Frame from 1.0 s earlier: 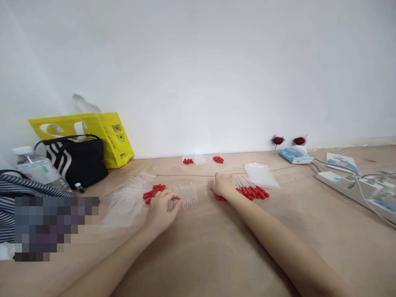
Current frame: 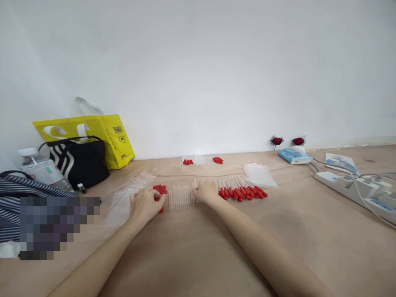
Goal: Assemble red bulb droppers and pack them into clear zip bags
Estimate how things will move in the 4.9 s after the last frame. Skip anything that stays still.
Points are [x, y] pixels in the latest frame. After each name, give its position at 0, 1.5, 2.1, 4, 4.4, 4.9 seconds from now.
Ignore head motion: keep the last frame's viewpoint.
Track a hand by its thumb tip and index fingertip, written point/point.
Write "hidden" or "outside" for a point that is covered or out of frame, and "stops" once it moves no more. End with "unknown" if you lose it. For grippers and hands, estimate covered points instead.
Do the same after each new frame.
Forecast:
red rubber bulb: [161, 209] [198, 214] [200, 225] hidden hidden [213, 197]
clear glass dropper tube: hidden [211, 218] [212, 223] hidden hidden [212, 186]
red rubber bulb: hidden [166, 204] [166, 204] [165, 204] [164, 200] [202, 218]
clear glass dropper tube: hidden [193, 194] [193, 194] [193, 194] [191, 194] [215, 199]
left hand: [165, 194]/[162, 202] [203, 214]/[206, 220] [206, 225]/[206, 231] [165, 207]/[165, 201] [166, 201]/[167, 203] [200, 222]/[202, 221]

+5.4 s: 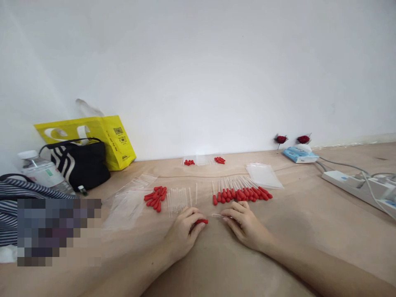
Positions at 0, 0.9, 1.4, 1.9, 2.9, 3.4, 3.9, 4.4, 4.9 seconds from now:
red rubber bulb: [202, 221] [202, 227] [202, 231] [207, 219] [213, 206] [216, 200] stops
clear glass dropper tube: [220, 216] [215, 227] [214, 227] [215, 205] [214, 193] [214, 189] stops
row of clear glass tubes: [180, 200] [180, 200] [180, 200] [180, 200] [180, 198] [182, 195] [196, 194] [193, 199] [193, 199]
pile of red rubber bulbs: [155, 197] [155, 197] [155, 197] [155, 197] [155, 197] [155, 197] [155, 197] [161, 194] [164, 193]
left hand: [203, 223]/[208, 224] [207, 227]/[209, 233] [209, 229]/[210, 235] [210, 229]/[212, 226] [184, 206]/[185, 198] [188, 202]/[188, 196] [201, 199]/[202, 193] [169, 190]/[169, 189] [171, 188]/[174, 189]
right hand: [227, 219]/[219, 220] [223, 229]/[218, 233] [219, 227]/[215, 231] [218, 192]/[217, 198] [199, 199]/[196, 199] [190, 207]/[184, 202] [206, 206]/[198, 205] [213, 191]/[213, 188] [214, 190]/[214, 192]

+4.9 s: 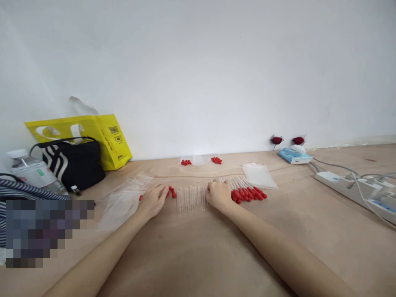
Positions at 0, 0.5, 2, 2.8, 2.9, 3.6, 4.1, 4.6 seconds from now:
red rubber bulb: hidden [165, 189] [192, 220] [193, 225] [194, 228] [195, 234] [191, 224] [209, 200]
clear glass dropper tube: [206, 196] [202, 197] [204, 221] [205, 225] [206, 226] [207, 232] [207, 218] [208, 186]
left hand: [168, 188]/[170, 189] [171, 190]/[174, 192] [196, 221]/[200, 222] [197, 225]/[200, 232] [198, 228]/[201, 235] [202, 233]/[202, 239] [201, 223]/[201, 232] [173, 196]/[173, 197]
right hand: [210, 190]/[210, 192] [207, 191]/[208, 194] [211, 229]/[210, 231] [215, 228]/[210, 230] [217, 227]/[210, 229] [212, 232]/[212, 241] [216, 221]/[214, 217] [207, 180]/[207, 182]

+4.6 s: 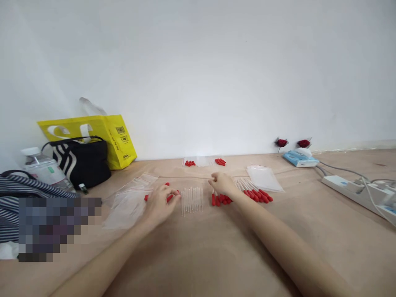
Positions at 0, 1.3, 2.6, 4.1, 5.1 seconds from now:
red rubber bulb: [170, 196] [193, 211] [201, 230] [192, 197] [209, 202]
clear glass dropper tube: [202, 198] [209, 190] [211, 230] [203, 184] hidden
left hand: [178, 195]/[177, 197] [195, 207]/[191, 209] [205, 230]/[207, 233] [197, 199]/[198, 202] unknown
right hand: [211, 181]/[211, 183] [210, 189]/[212, 191] [219, 233]/[217, 236] [230, 209]/[228, 201] [230, 211]/[225, 211]

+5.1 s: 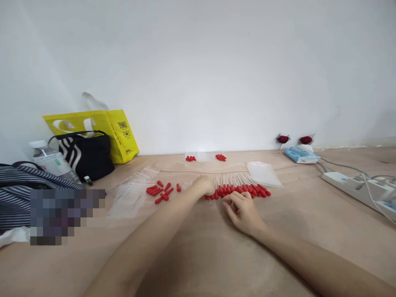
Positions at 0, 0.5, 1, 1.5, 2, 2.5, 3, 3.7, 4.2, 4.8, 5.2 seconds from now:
red rubber bulb: [165, 197] [165, 197] [165, 197] [166, 197] [201, 217] [199, 213] [199, 211] [200, 223] [188, 209] [208, 196] [207, 195]
clear glass dropper tube: [210, 198] [213, 193] [212, 200] [216, 198] [214, 207] [213, 210] [209, 214] [210, 222] [202, 205] [210, 183] [206, 183]
right hand: [227, 205]/[223, 204] [225, 201]/[223, 202] [217, 208]/[215, 203] [219, 205]/[216, 206] [223, 210]/[212, 205] [219, 214]/[212, 212] [215, 220]/[209, 219] [216, 221]/[213, 228] [219, 214]/[214, 202] [229, 205]/[225, 208] [221, 206]/[220, 210]

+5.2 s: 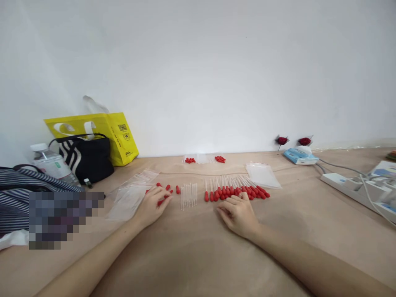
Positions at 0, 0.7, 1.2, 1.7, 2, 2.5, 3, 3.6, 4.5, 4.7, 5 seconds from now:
red rubber bulb: [161, 202] [161, 203] [195, 212] [199, 213] [199, 213] [198, 218] [197, 224] [197, 221] [205, 197] [205, 197] hidden
clear glass dropper tube: [197, 193] [197, 195] [210, 196] [214, 213] [210, 215] [209, 219] [208, 223] [213, 213] [205, 185] stops
left hand: [172, 196]/[173, 199] [164, 204]/[166, 201] [198, 215]/[200, 210] [202, 215]/[206, 215] [202, 215]/[206, 215] [204, 220]/[206, 223] [206, 224]/[204, 229] [206, 221]/[209, 223] [189, 182]/[189, 183] [165, 185]/[166, 188] [169, 196]/[167, 195]
right hand: [220, 208]/[220, 212] [197, 193]/[197, 193] [214, 198]/[213, 200] [220, 218]/[216, 218] [219, 221]/[212, 219] [222, 220]/[211, 219] [215, 221]/[211, 227] [219, 206]/[217, 208] [221, 214]/[218, 218] [212, 212]/[215, 217] [196, 201]/[202, 202]

